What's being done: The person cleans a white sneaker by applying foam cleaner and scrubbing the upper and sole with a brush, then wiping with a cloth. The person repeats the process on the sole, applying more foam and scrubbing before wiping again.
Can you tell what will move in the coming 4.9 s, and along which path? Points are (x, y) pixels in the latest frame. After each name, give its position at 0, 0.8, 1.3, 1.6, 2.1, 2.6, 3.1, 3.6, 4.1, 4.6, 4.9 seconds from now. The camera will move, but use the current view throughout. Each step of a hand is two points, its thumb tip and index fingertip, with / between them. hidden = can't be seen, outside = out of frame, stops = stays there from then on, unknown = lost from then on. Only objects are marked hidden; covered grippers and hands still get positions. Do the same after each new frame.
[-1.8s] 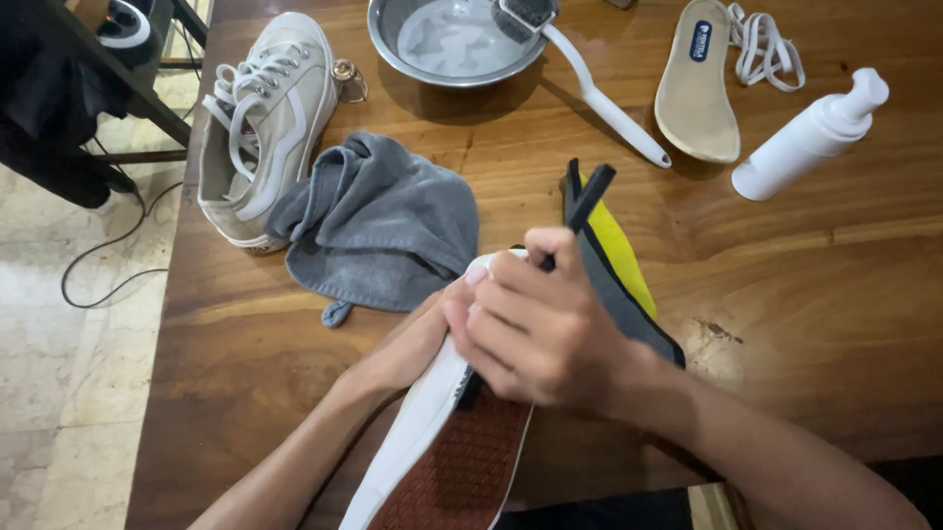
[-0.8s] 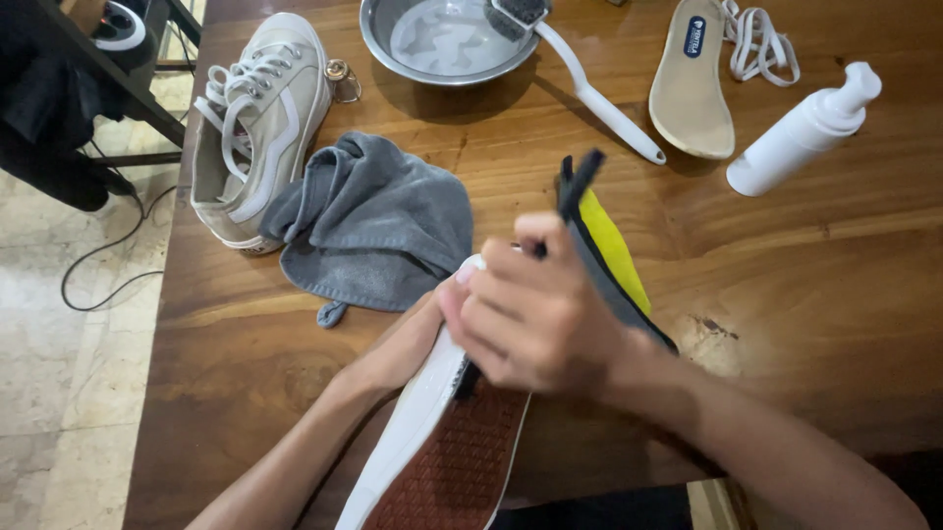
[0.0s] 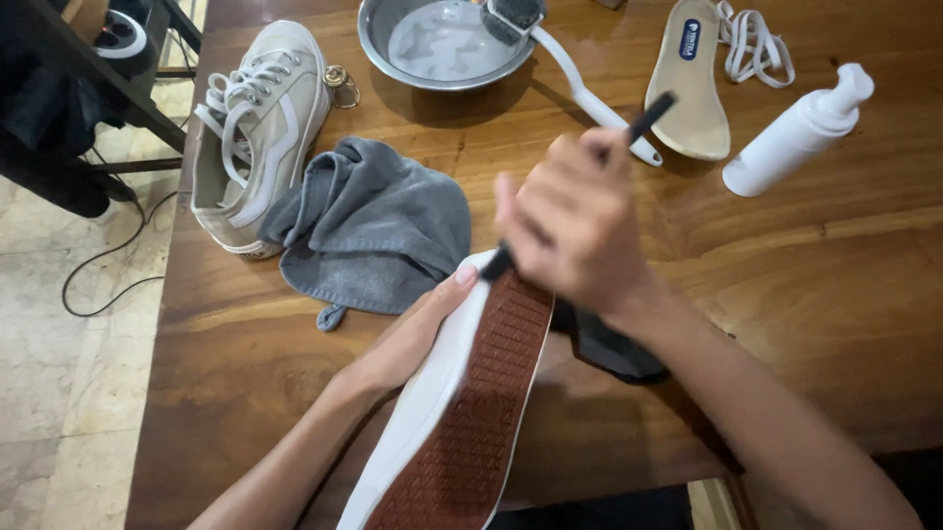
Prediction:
white sneaker with brown sole: (454, 405) (459, 397) (463, 394) (450, 383) (447, 389) (443, 414) (428, 419) (431, 389) (403, 436) (421, 428) (439, 388)
thin black brush: (578, 185) (608, 166) (649, 164) (611, 233) (537, 268) (584, 373) (574, 372) (600, 354) (623, 337) (655, 270) (683, 210)
yellow and gray cloth: (607, 342) (607, 342) (607, 342) (607, 342) (471, 257) (477, 388) (481, 323) (653, 215) (499, 342) (428, 299) (512, 196)
left hand: (470, 269)/(511, 284) (474, 268)/(513, 290) (473, 265)/(515, 291) (454, 247)/(510, 275) (453, 251)/(506, 265) (454, 253)/(493, 267) (451, 270)/(482, 286) (432, 248)/(489, 286) (438, 250)/(490, 290) (440, 259)/(474, 285) (452, 255)/(495, 297)
right hand: (494, 187)/(527, 252) (532, 147)/(562, 205) (619, 116)/(643, 191) (567, 265)/(593, 230) (525, 261)/(526, 261) (567, 384)/(531, 344) (537, 392)/(557, 340) (797, 189)/(788, 133) (600, 337)/(601, 373) (484, 335)/(489, 334) (565, 180)/(589, 227)

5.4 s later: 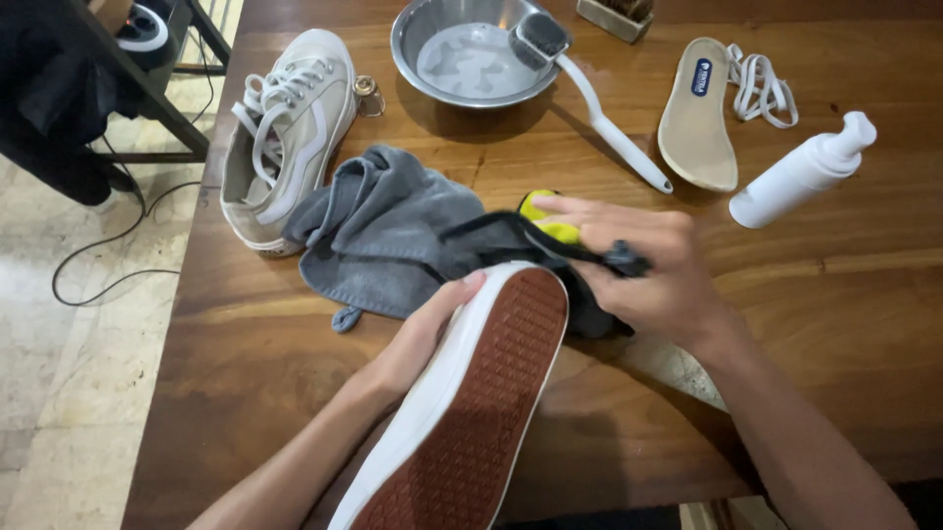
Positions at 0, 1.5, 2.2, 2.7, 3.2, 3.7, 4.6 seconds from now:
thin black brush: (625, 261) (793, 192) (725, 181) (662, 234) (686, 240) stops
yellow and gray cloth: (553, 243) (633, 268) (648, 288) stops
white foam pump bottle: (800, 174) (800, 174) (800, 174) (800, 174) (800, 174) (809, 155) (601, 296)
left hand: (474, 274)/(511, 303) (458, 265)/(507, 298) (470, 307)/(517, 299) (467, 314)/(519, 292) (464, 320)/(517, 296) (468, 333)/(529, 300) (494, 336)/(529, 329)
right hand: (553, 247)/(552, 253) (679, 201)/(729, 198) (660, 193)/(666, 244) (646, 244)/(644, 252) (836, 137)/(898, 119) (760, 181)/(861, 101) (547, 350)/(548, 267)

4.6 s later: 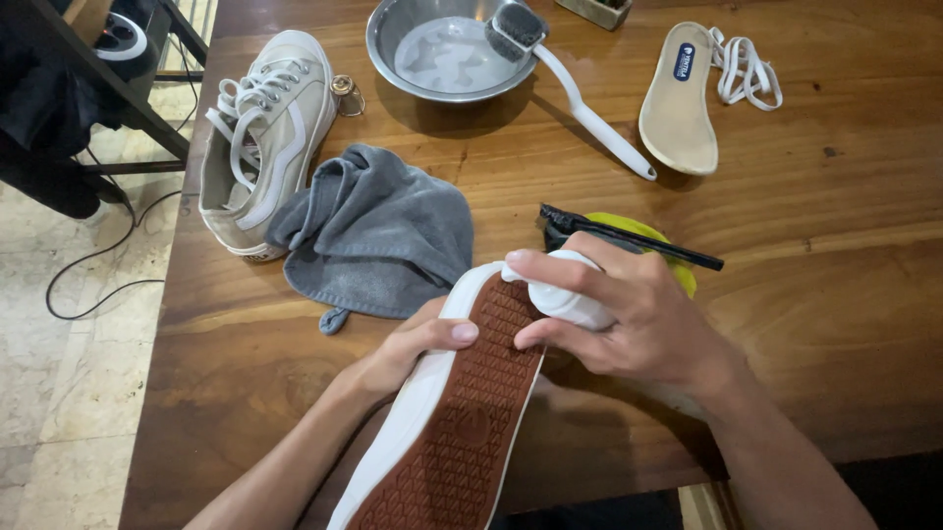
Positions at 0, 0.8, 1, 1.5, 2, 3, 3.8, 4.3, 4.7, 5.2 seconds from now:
thin black brush: (631, 237) (631, 237) (631, 237) (631, 237) (631, 237) (592, 250) (565, 240) (626, 222) (624, 216) (584, 227)
white foam pump bottle: (567, 289) (578, 285) (596, 283) (792, 146) (798, 159) stops
left hand: (471, 333)/(509, 324) (478, 333)/(512, 313) (457, 327)/(511, 303) (467, 315)/(511, 311) (475, 312)/(511, 297) (467, 308)/(501, 296) (457, 315)/(495, 302) (448, 315)/(494, 298) (448, 318)/(493, 302) (445, 329)/(494, 291)
right hand: (521, 345)/(517, 262) (524, 332)/(522, 262) (549, 333)/(549, 252) (760, 133)/(855, 87) (707, 163)/(707, 167) (593, 250)/(571, 232) (564, 235)/(553, 234) (595, 218)/(602, 218) (568, 224)/(588, 217) (552, 236)/(566, 237)

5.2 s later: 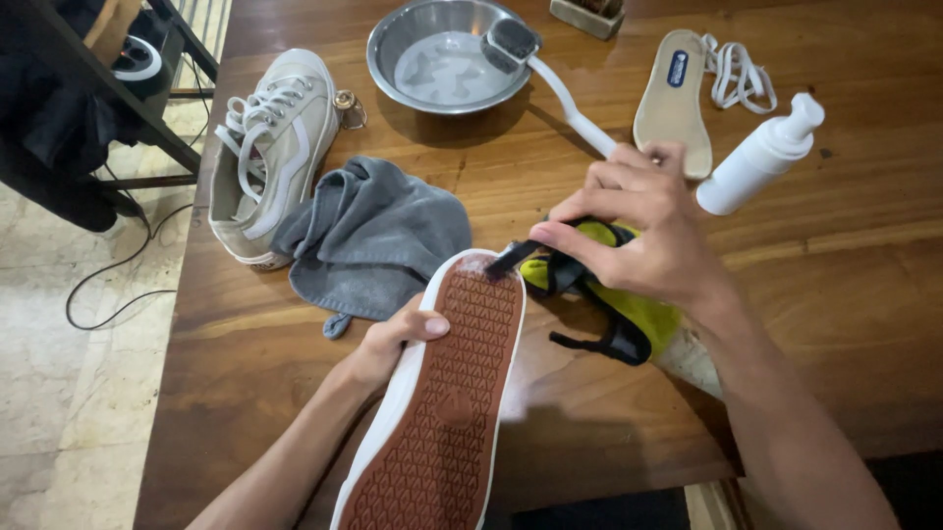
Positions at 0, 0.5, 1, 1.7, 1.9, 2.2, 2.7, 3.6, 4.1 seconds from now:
thin black brush: (567, 227) (556, 303) (556, 306) (574, 248) (559, 280) (555, 300) (541, 300) (535, 235) (533, 232)
left hand: (441, 329)/(490, 293) (431, 327)/(480, 304) (432, 331)/(473, 328) (435, 330)/(479, 324) (432, 329)/(470, 328) (435, 330)/(470, 328) (433, 332)/(471, 325) (440, 330)/(474, 318) (453, 338)/(484, 320)
right hand: (542, 237)/(555, 238) (516, 321)/(547, 310) (517, 312)/(556, 305) (522, 304)/(555, 277) (514, 302)/(550, 284) (508, 327)/(551, 305) (496, 321)/(543, 298) (466, 250)/(513, 250) (479, 241)/(521, 241)

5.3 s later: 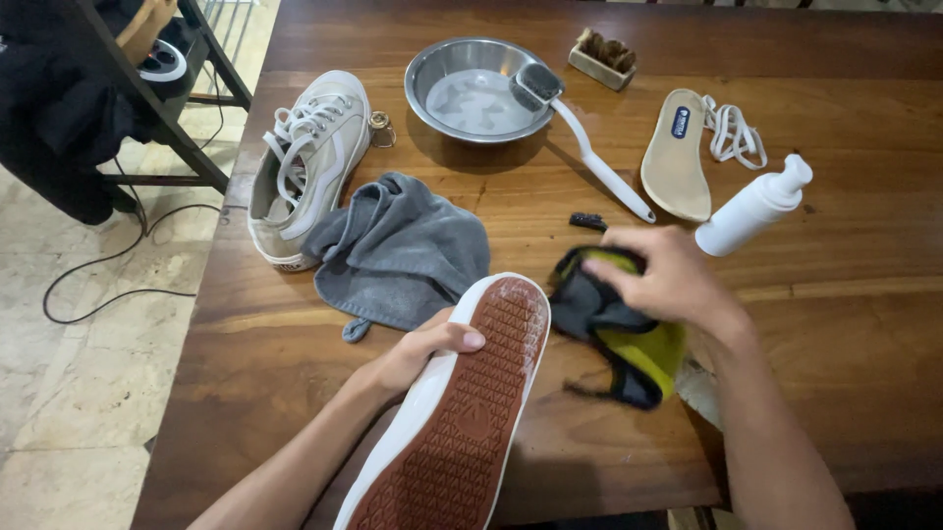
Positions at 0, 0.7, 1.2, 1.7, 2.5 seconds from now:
yellow and gray cloth: (619, 321) (658, 312) (626, 331) (643, 416) (588, 357)
left hand: (493, 334)/(491, 345) (473, 324)/(502, 338) (477, 319)/(507, 332) (485, 320)/(474, 339) (500, 319)/(513, 322)
right hand: (591, 265)/(596, 267) (773, 271)/(777, 252) (702, 298)/(746, 266) (720, 315)/(641, 290) (484, 239)/(485, 242)

